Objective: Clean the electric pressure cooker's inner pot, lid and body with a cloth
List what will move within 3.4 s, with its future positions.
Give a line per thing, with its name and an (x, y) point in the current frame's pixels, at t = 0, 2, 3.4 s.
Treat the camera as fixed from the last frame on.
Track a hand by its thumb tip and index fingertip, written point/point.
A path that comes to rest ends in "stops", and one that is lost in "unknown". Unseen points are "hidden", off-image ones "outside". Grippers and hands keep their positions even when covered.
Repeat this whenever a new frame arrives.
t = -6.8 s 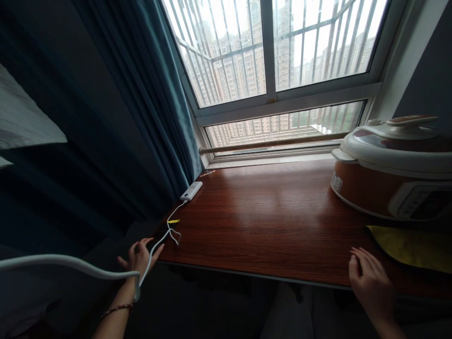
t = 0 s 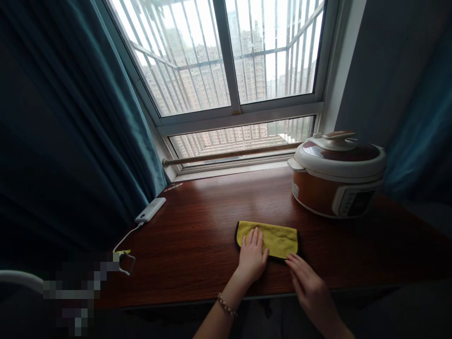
yellow cloth with black edging: (268, 240) (308, 246) (180, 251)
left hand: (268, 249)/(263, 233) (243, 293)/(245, 274) (276, 184)/(276, 188)
right hand: (297, 274)/(287, 260) (322, 262)/(312, 244) (421, 150)/(389, 163)

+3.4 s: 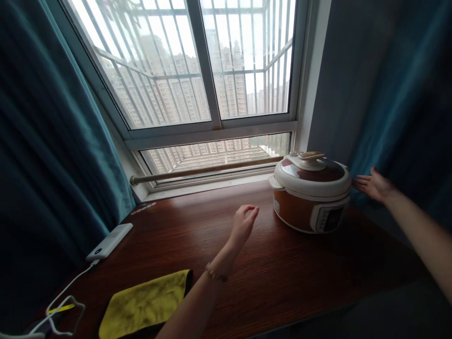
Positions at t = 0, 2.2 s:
white power bank: (109, 242) (88, 251)
left hand: (258, 209)/(258, 212) (120, 256)/(115, 254)
right hand: (375, 171)/(353, 181) (210, 245)/(208, 245)

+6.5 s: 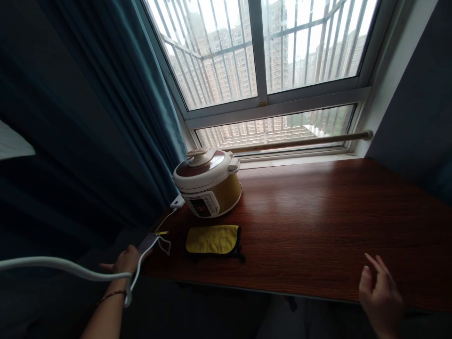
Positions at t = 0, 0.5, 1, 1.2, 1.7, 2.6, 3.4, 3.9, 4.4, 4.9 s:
right hand: (366, 271)/(370, 257) (367, 272)/(372, 258) (368, 273)/(373, 259) (349, 251)/(349, 239) (282, 219)/(281, 204) (285, 223)/(281, 207) stops

